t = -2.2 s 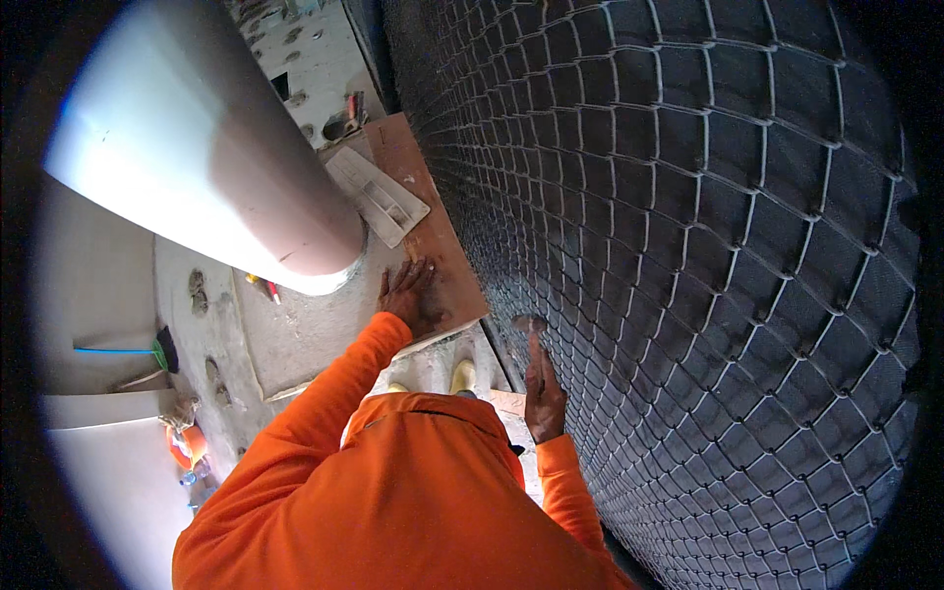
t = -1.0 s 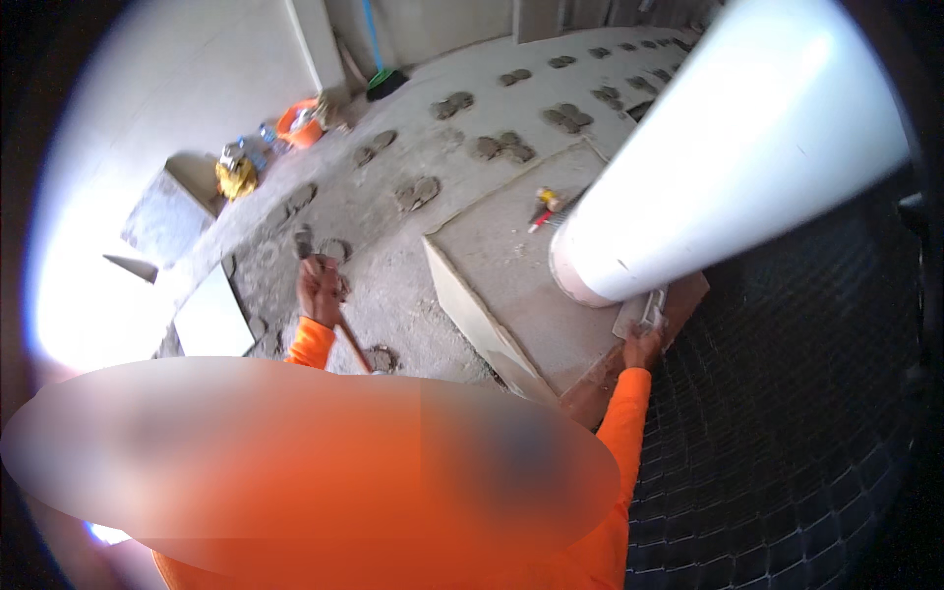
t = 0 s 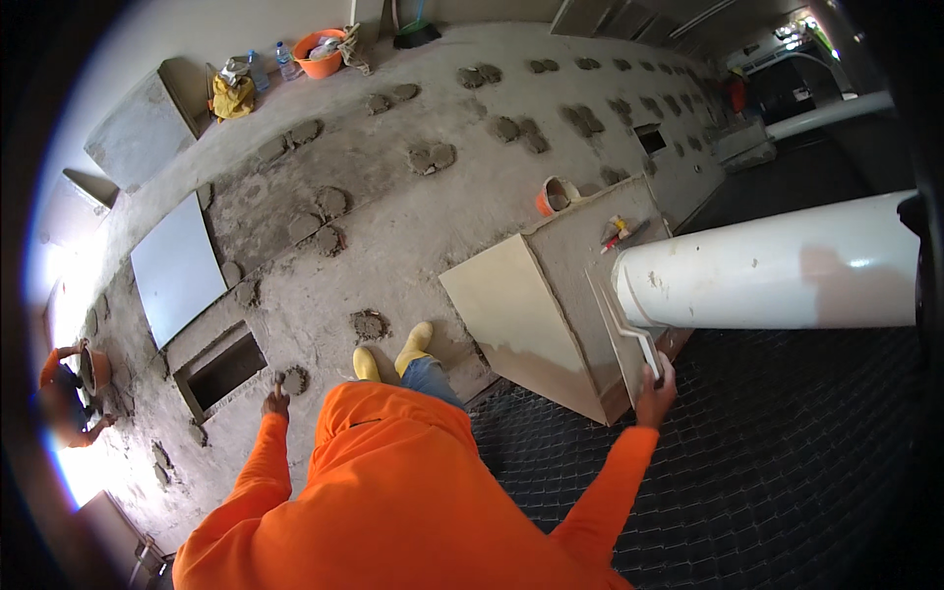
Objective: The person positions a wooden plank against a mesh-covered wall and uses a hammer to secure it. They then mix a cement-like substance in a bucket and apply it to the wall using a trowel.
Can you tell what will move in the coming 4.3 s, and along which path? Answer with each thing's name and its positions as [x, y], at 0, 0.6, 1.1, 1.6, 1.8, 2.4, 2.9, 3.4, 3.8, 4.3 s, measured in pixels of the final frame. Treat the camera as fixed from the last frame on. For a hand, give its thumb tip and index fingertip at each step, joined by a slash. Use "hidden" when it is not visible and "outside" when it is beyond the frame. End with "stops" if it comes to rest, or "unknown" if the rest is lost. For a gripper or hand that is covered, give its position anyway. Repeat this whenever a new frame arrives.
hammer with wooden handle: [277, 389] [298, 434] [279, 439] [254, 469] [279, 486] [261, 407] [219, 309] [264, 285] [233, 317] [196, 360]
white plastic plastering float: [627, 327] [594, 294] stops
left hand: [287, 395]/[280, 399] [306, 429]/[304, 435] [288, 439]/[286, 445] [262, 458]/[261, 461] [288, 478]/[284, 478] [271, 405]/[265, 404] [231, 312]/[226, 304] [276, 300]/[274, 284] [239, 355]/[234, 334] [230, 360]/[222, 334]
right hand: [647, 368]/[660, 357] [532, 318]/[533, 291] [511, 286]/[504, 271] [510, 296]/[500, 287] [504, 292]/[494, 282] [472, 356]/[477, 338] [385, 431]/[386, 438] [371, 453]/[375, 458] [456, 470]/[468, 479] [464, 471]/[471, 482]

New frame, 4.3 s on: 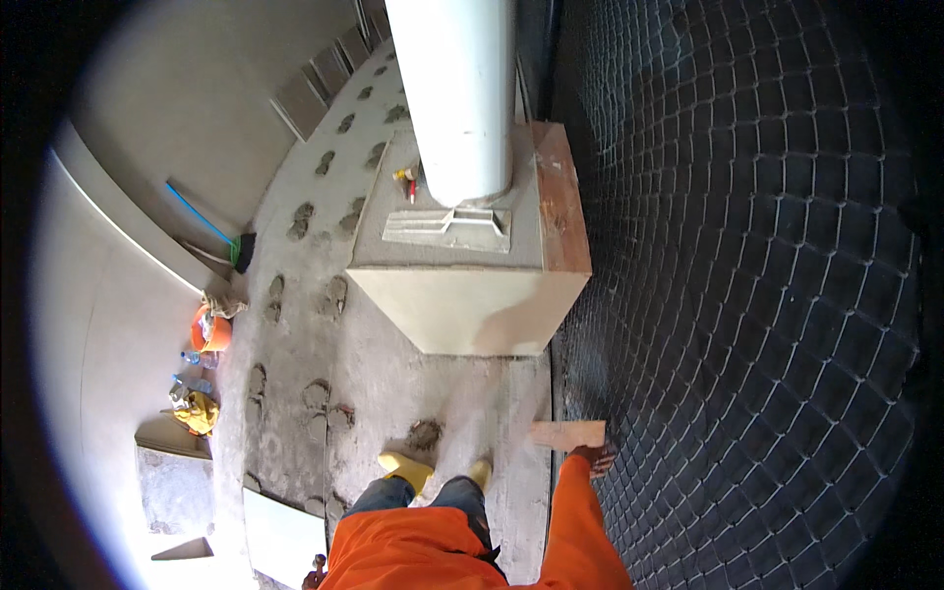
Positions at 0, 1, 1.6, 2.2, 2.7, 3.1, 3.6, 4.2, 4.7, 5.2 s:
hammer with wooden handle: [316, 572] [324, 520] [238, 410] [214, 317] [229, 244] [247, 186] [281, 152] hidden hidden hidden
reddish wooden plank: [568, 435] [491, 436] [248, 368] [254, 298] [285, 243] [295, 188] [315, 171] [339, 128] [396, 104] [429, 92]
pointed steel trowel: [430, 202] [430, 202] [430, 202] [430, 202] [430, 202] [430, 202] [430, 202] [438, 205] [428, 185] [478, 136]
left hand: [336, 551]/[319, 541] [340, 525]/[317, 509] [253, 418]/[242, 406] [225, 318]/[220, 318] [238, 240]/[235, 245] [256, 186]/[254, 188] [290, 156]/[286, 151] [364, 131]/[364, 128] [407, 118]/[410, 116] [433, 102]/[439, 102]
right hand: [589, 445]/[607, 445] [494, 441]/[498, 433] [257, 357]/[262, 349] [260, 236]/[268, 235] [307, 190]/[321, 182] [339, 168]/[348, 165] [409, 180]/[414, 185] [445, 190]/[448, 196] [418, 162]/[423, 166] [457, 120]/[456, 123]

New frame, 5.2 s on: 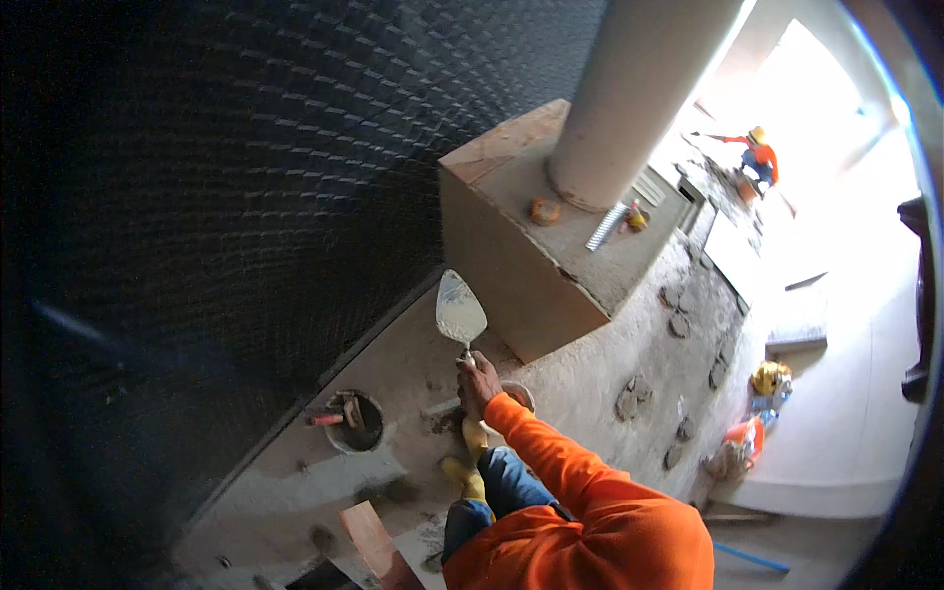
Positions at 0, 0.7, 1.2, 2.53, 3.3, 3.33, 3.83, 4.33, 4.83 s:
hammer with wooden handle: hidden [305, 478] [272, 381] [275, 338] [277, 333] [276, 333] [270, 338] [278, 331] [285, 320]
reddish wooden plank: [379, 549] [339, 423] [332, 358] [341, 332] [341, 326] [340, 328] [333, 331] [343, 325] [349, 325]
pointed steel trowel: [462, 317] [508, 315] [535, 335] [496, 292] [477, 260] [475, 258] [458, 228] [478, 292] [453, 384]
left hand: [404, 509]/[386, 512] [325, 467]/[306, 469] [292, 383]/[271, 378] [294, 350]/[281, 334] [293, 341]/[282, 327] [294, 342]/[283, 326] [291, 345]/[277, 331] [294, 339]/[280, 339] [305, 331]/[289, 321]
right hand: [465, 359]/[467, 363] [492, 354]/[503, 358] [505, 350]/[513, 360] [467, 296]/[477, 308] [454, 270]/[464, 280] [452, 267]/[463, 276] [437, 238]/[455, 250] [452, 304]/[460, 308] [438, 386]/[433, 394]

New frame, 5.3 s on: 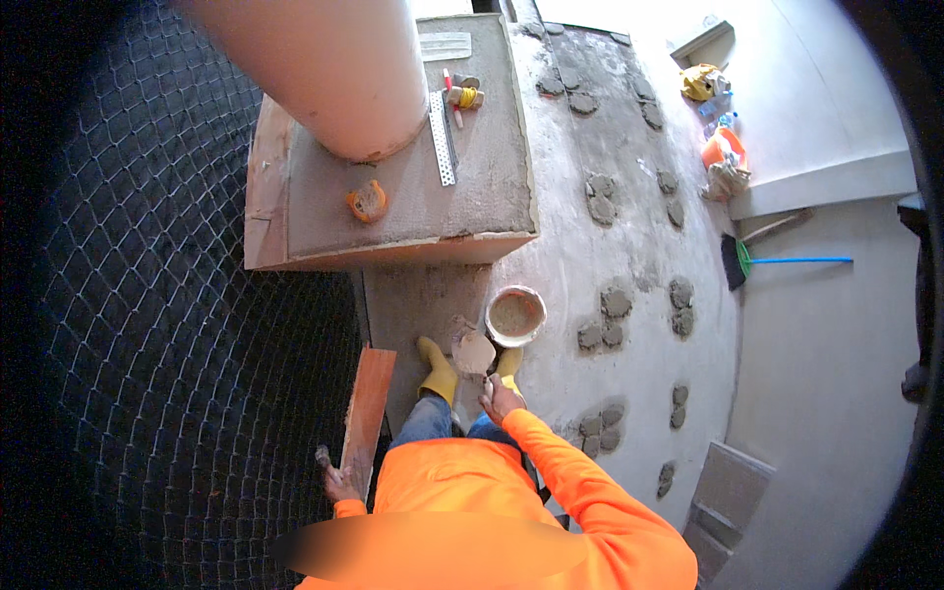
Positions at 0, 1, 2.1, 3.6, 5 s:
hammer with wooden handle: [329, 469] [489, 525] [451, 528] [434, 500] [408, 450]
reddish wooden plank: [366, 417] [471, 465] [461, 460] [448, 430] [454, 367]
pointed steel trowel: [474, 355] [470, 348] [519, 319] [527, 322] [527, 322]
orange tape measure: [367, 202] [367, 202] [367, 202] [367, 202] [480, 121]
left hand: [347, 466]/[327, 463] [495, 512]/[485, 525] [456, 524]/[452, 525] [439, 483]/[433, 486] [423, 448]/[407, 448]
right hand: [480, 401]/[490, 385] [492, 378]/[492, 370] [524, 340]/[531, 333] [446, 91]/[459, 83] [472, 159]/[474, 125]

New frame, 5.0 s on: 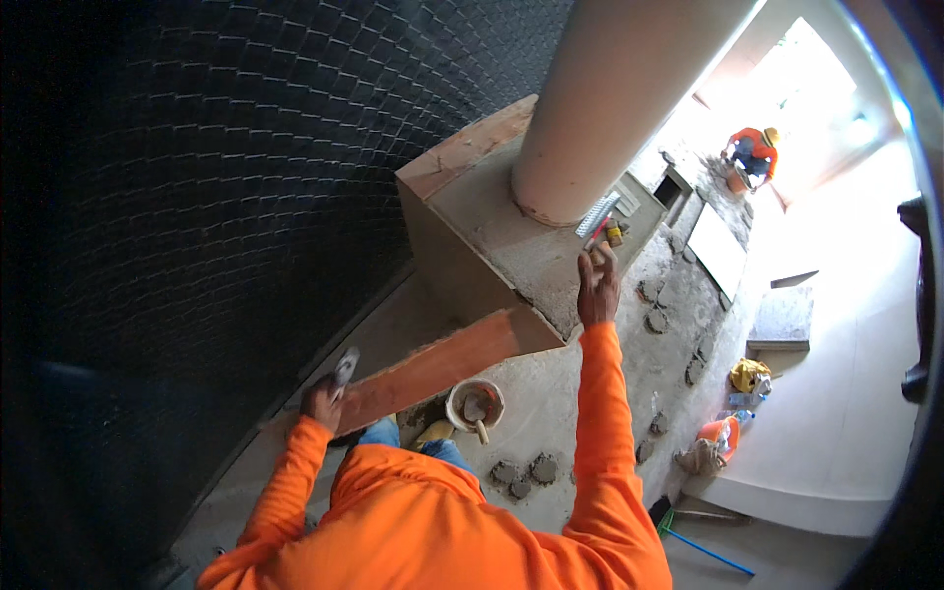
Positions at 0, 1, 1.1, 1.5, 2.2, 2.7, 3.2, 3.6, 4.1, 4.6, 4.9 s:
hammer with wooden handle: [338, 383] [429, 291] [424, 301] [361, 214] [399, 192] [397, 188] [396, 191] [388, 192] stops
reddish wooden plank: [428, 372] [470, 364] [466, 360] [529, 322] [527, 273] [515, 268] [518, 272] stops
left hand: [350, 394]/[339, 382] [433, 313]/[443, 283] [428, 318]/[438, 288] [387, 216]/[383, 195] [422, 197]/[400, 177] [423, 197]/[402, 179] [420, 198]/[397, 194] stops
right hand: [577, 267]/[596, 252] [607, 406]/[602, 394] [599, 411]/[597, 403] [644, 419]/[633, 415] [634, 373]/[626, 375] [626, 366]/[617, 368] [628, 370]/[617, 372] [623, 366]/[612, 369] [618, 357]/[608, 364] [637, 375]/[644, 389] [455, 306]/[469, 296]

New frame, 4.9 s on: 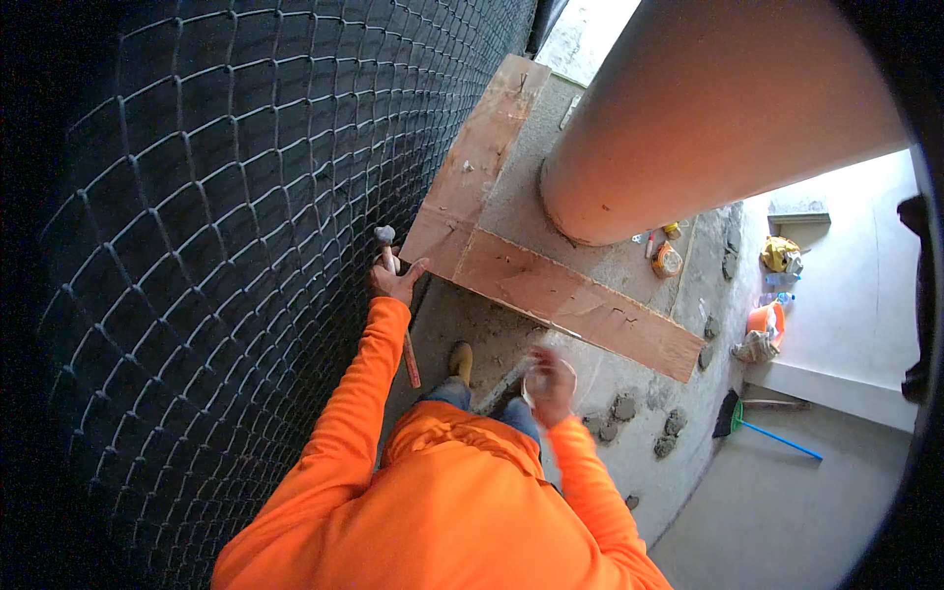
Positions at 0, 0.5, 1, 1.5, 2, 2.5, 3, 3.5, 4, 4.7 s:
hammer with wooden handle: [391, 268] [384, 272] [388, 280] [521, 315] [502, 237] [500, 237] [497, 234] [584, 257] [688, 311] [725, 345]
left hand: [427, 261]/[396, 256] [423, 264]/[381, 256] [423, 263]/[357, 245] [459, 247]/[442, 227] [468, 237]/[460, 230] [468, 236]/[462, 231] [464, 232]/[457, 230] [457, 241]/[446, 222] [465, 275]/[455, 265] [464, 269]/[453, 262]
right hand: [533, 372]/[542, 352] [394, 327]/[405, 307] [402, 337]/[396, 321] [545, 354]/[553, 355] [544, 277]/[542, 261] [538, 269]/[546, 254] [538, 273]/[540, 263] [590, 303]/[609, 306] [666, 345]/[683, 355] [694, 349]/[700, 351]

